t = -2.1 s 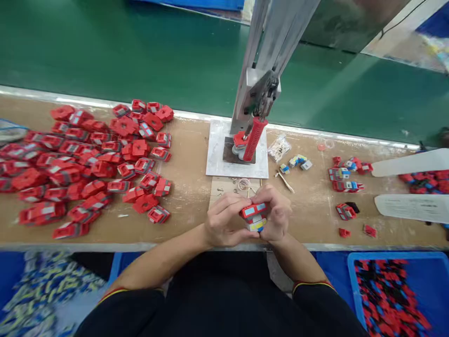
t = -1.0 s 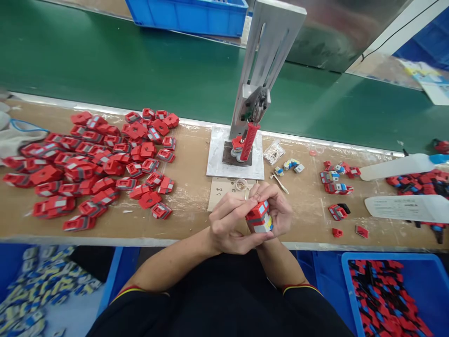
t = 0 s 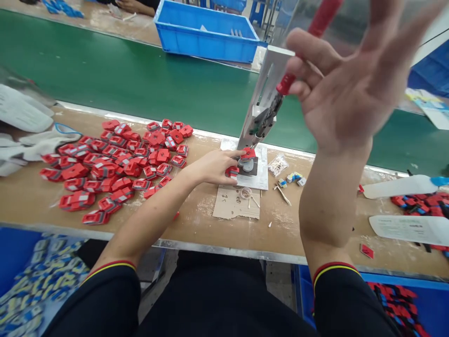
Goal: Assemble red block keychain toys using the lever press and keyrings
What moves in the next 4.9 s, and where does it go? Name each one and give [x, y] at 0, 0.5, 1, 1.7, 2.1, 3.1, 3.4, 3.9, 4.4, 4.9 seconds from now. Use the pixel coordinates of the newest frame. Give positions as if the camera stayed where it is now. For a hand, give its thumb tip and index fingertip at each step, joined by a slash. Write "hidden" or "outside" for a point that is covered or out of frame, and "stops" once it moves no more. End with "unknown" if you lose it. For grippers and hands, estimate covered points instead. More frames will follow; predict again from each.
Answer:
red toy with grey, yellow and blue end: [232, 170] [234, 172] [233, 154] [240, 146] [246, 154] [249, 156] stops
red toy with grey, yellow and blue end: [248, 154] [251, 157] [303, 172] [288, 138] [326, 151] stops
red press lever handle: [312, 37] [306, 47] [306, 47] [306, 47] [306, 47] [306, 47] [316, 58] [280, 163] [265, 161] [265, 160]
left hand: [234, 182]/[235, 175] [236, 183]/[238, 176] [231, 163]/[229, 149] [245, 156]/[241, 140] [246, 162]/[249, 149] stops
right hand: [426, 0]/[318, 99] [249, 166]/[250, 152] [293, 175]/[283, 172] [281, 145]/[283, 136] [286, 139]/[291, 125] [322, 111]/[330, 84] [283, 78]/[323, 11] [249, 159]/[254, 148] [273, 165]/[278, 141] [258, 171]/[261, 147]

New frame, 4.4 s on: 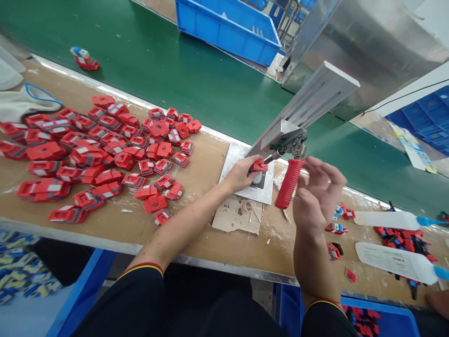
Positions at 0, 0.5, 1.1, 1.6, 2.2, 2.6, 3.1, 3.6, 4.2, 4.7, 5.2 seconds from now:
red press lever handle: [289, 183] [292, 184] [274, 171] stops
red toy body block: [181, 159] [181, 159] [181, 159] [179, 157] [195, 159] [237, 191] [242, 203] stops
thin cotton swab: hidden hidden hidden hidden [260, 210] [254, 207] [271, 208] [261, 207] [268, 206] [267, 207] [260, 209]
left hand: [256, 172]/[263, 159] [256, 172]/[263, 158] [255, 172]/[262, 160] [184, 156]/[184, 149] [201, 170]/[203, 153] [244, 201]/[240, 184] [249, 211]/[249, 199] [253, 216]/[252, 204] [250, 212]/[248, 200] stops
right hand: [299, 191]/[310, 166] [285, 197]/[287, 167] [259, 179]/[256, 176] [287, 196]/[280, 191] [258, 210]/[258, 206] [251, 205]/[248, 209] [282, 209]/[282, 212] [266, 208]/[268, 211] [271, 204]/[273, 209] [274, 206]/[276, 211] [263, 209]/[268, 212]

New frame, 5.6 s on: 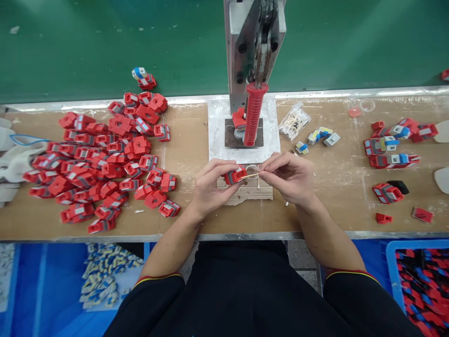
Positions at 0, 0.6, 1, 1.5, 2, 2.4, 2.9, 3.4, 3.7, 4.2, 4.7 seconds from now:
red toy body block: [236, 176] [233, 174] [233, 173] [227, 167] [233, 174] [236, 176] [237, 179] [236, 178] [237, 181] [242, 186] [240, 190]
grey, yellow and blue toy part: [301, 148] [301, 148] [301, 148] [301, 147] [290, 159] [283, 167] [257, 178] [262, 176] [252, 178] [255, 185] [246, 204]
thin cotton swab: [250, 176] [265, 169] [258, 174] [263, 178] stops
left hand: [242, 180]/[240, 169] [240, 177]/[237, 167] [238, 176]/[237, 166] [233, 172]/[230, 158] [243, 182]/[237, 163] [246, 188]/[238, 168] [247, 188]/[241, 171] [245, 185]/[239, 173] [242, 183]/[241, 185] [246, 190]/[245, 189] [240, 213]/[243, 184]
right hand: [256, 173]/[265, 177] [271, 166]/[279, 170] [258, 175]/[257, 177] [296, 152]/[296, 146] [285, 168]/[289, 148] [283, 176]/[288, 155] [250, 188]/[252, 174] [258, 181]/[255, 166] [245, 184]/[247, 171] [253, 190]/[248, 177] [246, 214]/[239, 181]

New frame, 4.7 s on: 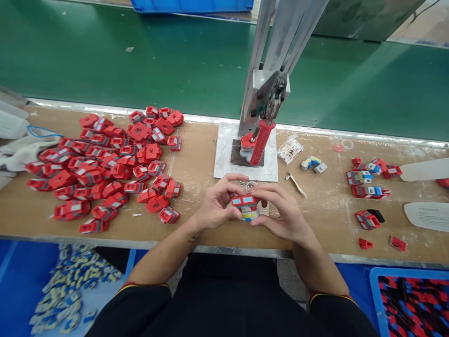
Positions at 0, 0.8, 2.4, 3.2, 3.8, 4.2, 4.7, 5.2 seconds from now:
red toy with grey, yellow and blue end: [247, 142] [247, 142] [247, 142] [247, 142] [247, 142] [251, 141] [245, 160] [319, 110]
red press lever handle: [262, 142] [262, 142] [262, 142] [262, 142] [262, 142] [311, 135] hidden hidden
red toy body block: [245, 201] [248, 200] [257, 244] [259, 226] [201, 172] [236, 145] [220, 170] [221, 158]
grey, yellow and blue toy part: [249, 214] [250, 215] [253, 225] [254, 210] [205, 166] [237, 141] [220, 154] [219, 146]
left hand: [243, 222]/[246, 197] [251, 230]/[247, 195] [263, 255]/[243, 232] [261, 252]/[261, 210] [224, 173]/[220, 165] [248, 148]/[247, 140] [243, 155]/[238, 163] [229, 137]/[219, 147]
right hand: [248, 223]/[246, 192] [251, 222]/[246, 192] [270, 240]/[248, 221] [269, 240]/[254, 201] [259, 179]/[259, 170] unknown

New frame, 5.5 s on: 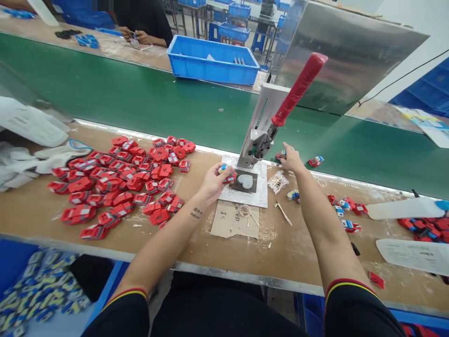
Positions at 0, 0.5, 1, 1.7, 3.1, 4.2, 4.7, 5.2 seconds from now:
red toy with grey, yellow and blue end: [281, 156] [343, 171] stops
red press lever handle: [300, 89] [300, 89] [299, 87] [302, 87] [274, 184] [266, 170] [266, 171] [254, 172]
red toy body block: [228, 176] [225, 168] [231, 168] [224, 166] [246, 170] stops
left hand: [238, 167]/[227, 168] [228, 154]/[223, 162] [238, 171]/[230, 164] [227, 158]/[226, 159] [252, 177]/[248, 167] [252, 178]/[251, 168] [250, 178]/[250, 169] [215, 170]/[220, 156]
right hand: [281, 158]/[280, 146] [294, 145]/[296, 121] [291, 88]/[312, 52] [283, 82]/[275, 72] [245, 169]/[263, 180] [243, 218]/[257, 203] [235, 197]/[248, 197] [264, 204]/[264, 209]

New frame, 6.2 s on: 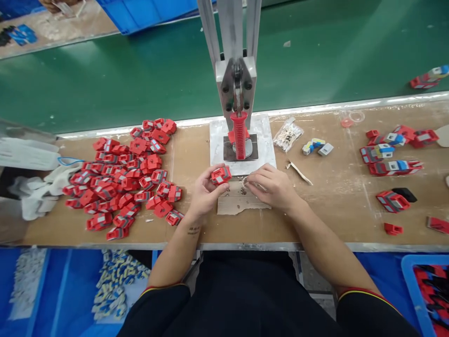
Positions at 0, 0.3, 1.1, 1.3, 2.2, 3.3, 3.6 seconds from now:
red toy body block: [220, 175] [226, 184] [236, 194] [232, 190] stops
left hand: [231, 184]/[224, 165] [237, 194]/[229, 178] [247, 202]/[241, 187] [243, 197]/[236, 184] [242, 195]/[240, 185] [241, 194]/[238, 185] [239, 193]/[236, 184]
right hand: [247, 181]/[245, 186] [263, 177]/[265, 180] [256, 183]/[261, 186] [259, 179]/[262, 183] [251, 186]/[258, 190] [265, 182]/[273, 186] [256, 185]/[257, 186]

